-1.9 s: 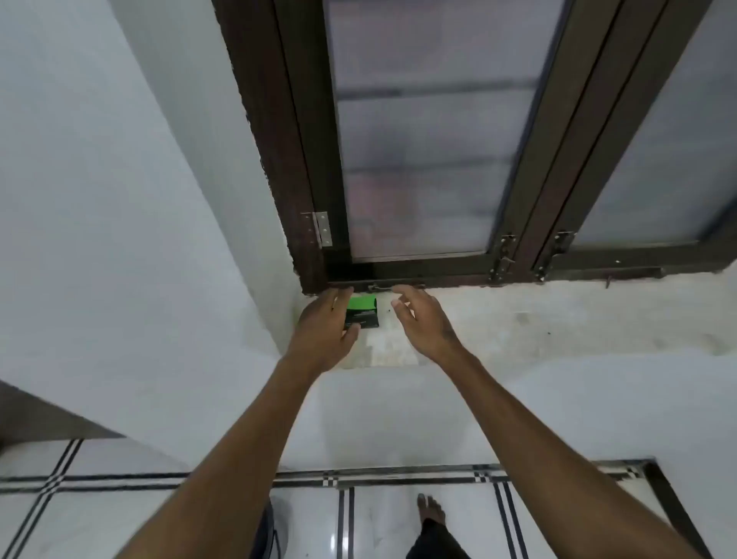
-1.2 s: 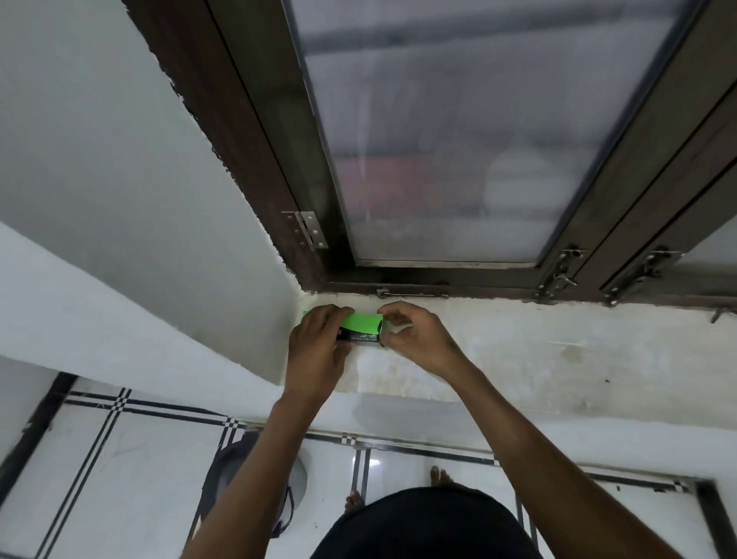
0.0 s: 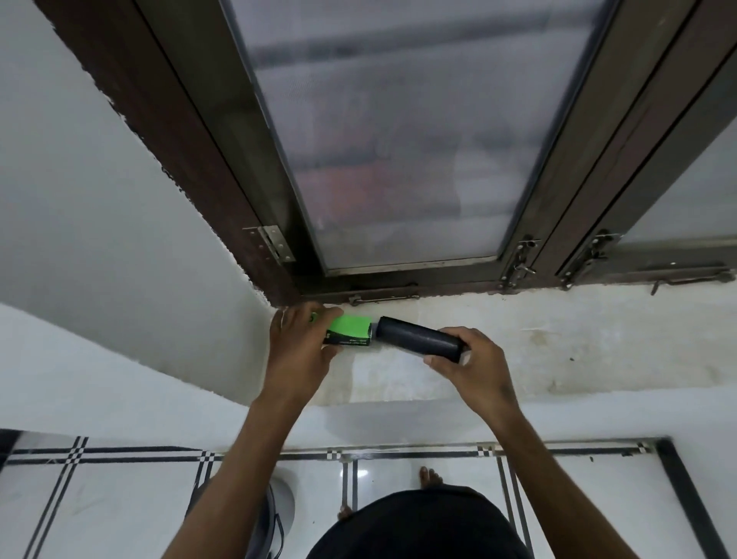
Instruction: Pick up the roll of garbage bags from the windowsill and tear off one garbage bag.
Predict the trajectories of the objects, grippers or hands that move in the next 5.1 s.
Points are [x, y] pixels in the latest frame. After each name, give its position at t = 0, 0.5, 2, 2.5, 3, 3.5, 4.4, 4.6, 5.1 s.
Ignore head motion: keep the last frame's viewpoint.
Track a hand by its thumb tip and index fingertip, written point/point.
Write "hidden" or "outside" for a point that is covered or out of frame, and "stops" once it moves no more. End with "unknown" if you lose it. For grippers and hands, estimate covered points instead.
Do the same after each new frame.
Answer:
green and black garbage bag box: [334, 328] [319, 335] stops
black roll of garbage bags: [420, 339] [424, 345] [471, 342] [476, 348] [511, 356] [501, 360] [499, 354] [503, 348] [496, 346]
black garbage bag: hidden hidden [504, 327] [553, 329] [606, 328] [600, 339] [643, 353] [646, 358] [634, 363]
left hand: [335, 351]/[337, 314] [360, 367]/[369, 358] [457, 306]/[482, 318] [467, 312]/[485, 328] [540, 339]/[538, 340] [520, 325]/[521, 332] [505, 318]/[522, 331] [518, 313]/[522, 326] [508, 313]/[516, 326]
right hand: [428, 358]/[439, 333] [430, 363]/[436, 352] [562, 306]/[556, 306] [659, 308]/[658, 303] [552, 314]/[543, 300] [561, 323]/[577, 337] [584, 316]/[584, 288] [532, 345]/[514, 317] [526, 331]/[543, 334]

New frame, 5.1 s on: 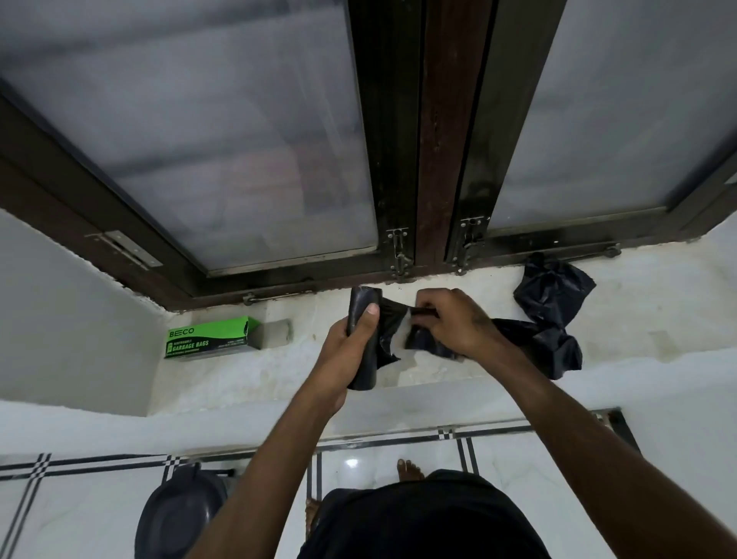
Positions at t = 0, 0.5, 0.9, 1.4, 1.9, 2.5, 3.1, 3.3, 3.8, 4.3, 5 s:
green and black garbage bag box: [211, 337] [211, 337] [211, 337] [211, 337] [211, 337] [211, 337] [211, 337] [221, 336] [227, 349] [240, 346] [246, 348]
black roll of garbage bags: [364, 338] [337, 326] [344, 324] [305, 329] [268, 343] [267, 346] [285, 335] [298, 327] [275, 344] [278, 339] hidden
black garbage bag: [530, 343] [529, 336] [510, 352] stops
left hand: [373, 304]/[387, 317] [318, 299]/[345, 297] [339, 314]/[332, 298] [295, 322]/[289, 301] [250, 347]/[243, 326] [244, 354]/[235, 327] [248, 343]/[235, 302] [236, 364]/[229, 321] [246, 376]/[240, 336] [258, 368]/[251, 326] [267, 376]/[260, 332]
right hand: [412, 319]/[423, 322] [420, 304]/[425, 284] [375, 335]/[379, 298] [330, 345]/[322, 298] [290, 342]/[289, 324] [299, 324]/[295, 337] [305, 343]/[311, 329] [316, 335]/[322, 321] [300, 353]/[297, 334] [326, 324]/[319, 310] [278, 351]/[279, 332]

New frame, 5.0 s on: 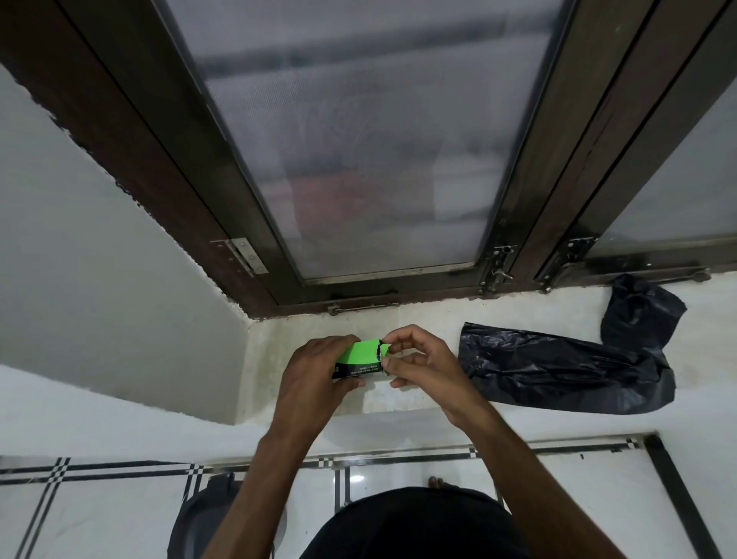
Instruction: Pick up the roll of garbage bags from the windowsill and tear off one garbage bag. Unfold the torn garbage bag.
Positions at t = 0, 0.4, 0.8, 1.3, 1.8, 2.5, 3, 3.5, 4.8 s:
green and black garbage bag box: [344, 360] [327, 355] [302, 352] stops
black garbage bag: [590, 371] [590, 371] [590, 371] [575, 376] [561, 379] [422, 467] outside outside outside
left hand: [363, 389]/[355, 344] [336, 393]/[337, 348] [346, 386]/[341, 319] [468, 374]/[479, 360] [517, 361]/[521, 368] [349, 487]/[356, 498] outside outside outside
right hand: [383, 364]/[382, 345] [373, 366]/[371, 327] [494, 299]/[485, 287] [654, 306]/[673, 300] [588, 337]/[600, 336] [380, 510]/[394, 507] outside outside outside

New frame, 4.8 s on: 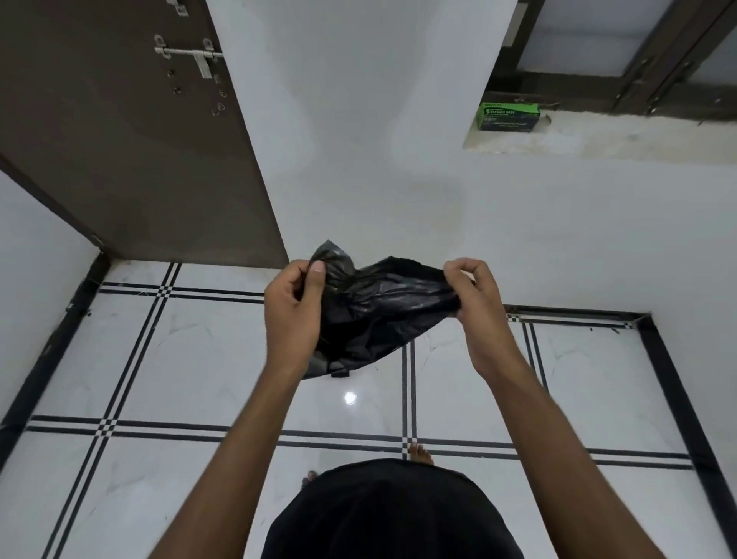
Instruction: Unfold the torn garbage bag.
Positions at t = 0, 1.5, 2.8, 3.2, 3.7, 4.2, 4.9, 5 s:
black garbage bag: [374, 309] [402, 310] [421, 309] [386, 326] [403, 318] [397, 330] [389, 317] [383, 318]
left hand: [317, 261]/[327, 286] [377, 304]/[378, 312] [383, 295]/[396, 315] [315, 266]/[336, 263] [315, 305]/[331, 295] [316, 300]/[336, 288] [272, 293]/[287, 295] [260, 295]/[275, 303]
right hand: [445, 266]/[444, 266] [423, 283]/[423, 284] [460, 292]/[460, 287] [451, 342]/[434, 320] [478, 316]/[485, 319] [477, 346]/[469, 339] [481, 337]/[477, 317] [492, 338]/[478, 321]

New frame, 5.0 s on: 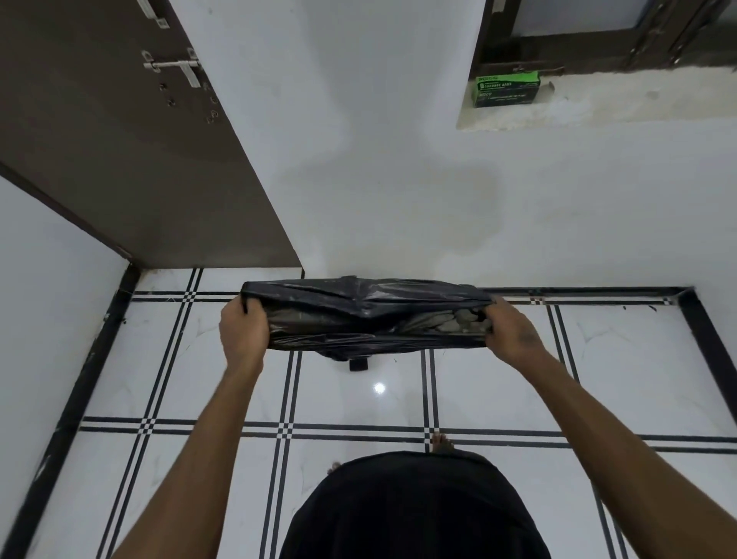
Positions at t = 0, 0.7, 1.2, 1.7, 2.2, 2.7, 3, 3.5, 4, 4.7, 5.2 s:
black garbage bag: [371, 316] [381, 345] [387, 325] [382, 320] [400, 328] [420, 340] [409, 339] [343, 345] [311, 347] [323, 339] [311, 303]
left hand: [246, 300]/[262, 307] [270, 318]/[283, 309] [286, 361]/[278, 369] [277, 276]/[271, 268] [282, 291]/[286, 290] [303, 332]/[302, 329] [279, 352]/[288, 350] [231, 352]/[242, 335] [209, 349]/[208, 337] [226, 336]/[232, 326] [230, 299]/[229, 283]
right hand: [491, 329]/[477, 312] [482, 309]/[462, 295] [489, 361]/[475, 352] [493, 275]/[482, 268] [508, 296]/[499, 296] [516, 294]/[502, 285] [496, 284]/[490, 281] [430, 314]/[423, 276] [398, 314]/[389, 284] [404, 316]/[393, 290] [392, 285]/[382, 255]

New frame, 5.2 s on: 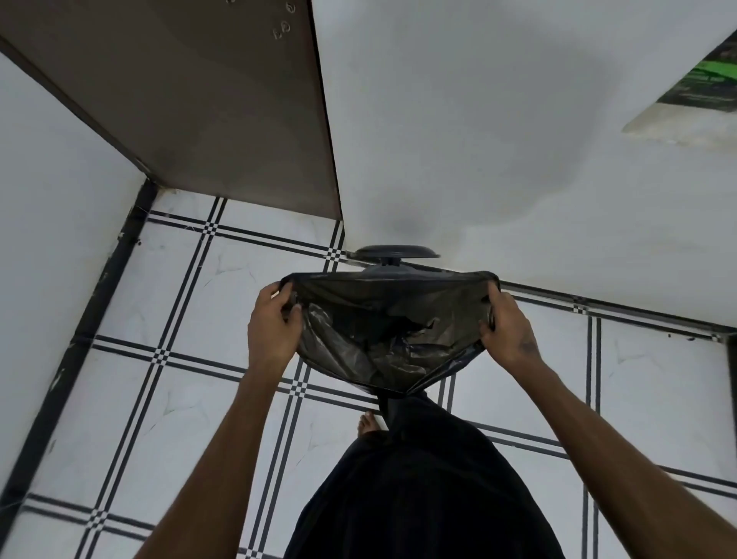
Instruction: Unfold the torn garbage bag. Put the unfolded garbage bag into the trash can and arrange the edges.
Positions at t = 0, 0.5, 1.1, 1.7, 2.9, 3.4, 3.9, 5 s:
black garbage bag: [389, 328] [393, 309] [372, 305] [376, 308] [397, 279] [394, 295] [389, 296] [402, 296]
left hand: [294, 307]/[293, 284] [335, 309]/[329, 290] [335, 304]/[334, 296] [341, 303]/[341, 298] [352, 272]/[354, 256] [338, 349]/[336, 343] [355, 308]/[355, 306] [359, 292]/[363, 291]
right hand: [487, 324]/[482, 283] [449, 320]/[449, 297] [404, 319]/[403, 308] [428, 309]/[434, 309] [443, 278]/[440, 263] [444, 307]/[436, 299] [421, 337]/[424, 325] [444, 300]/[438, 304]

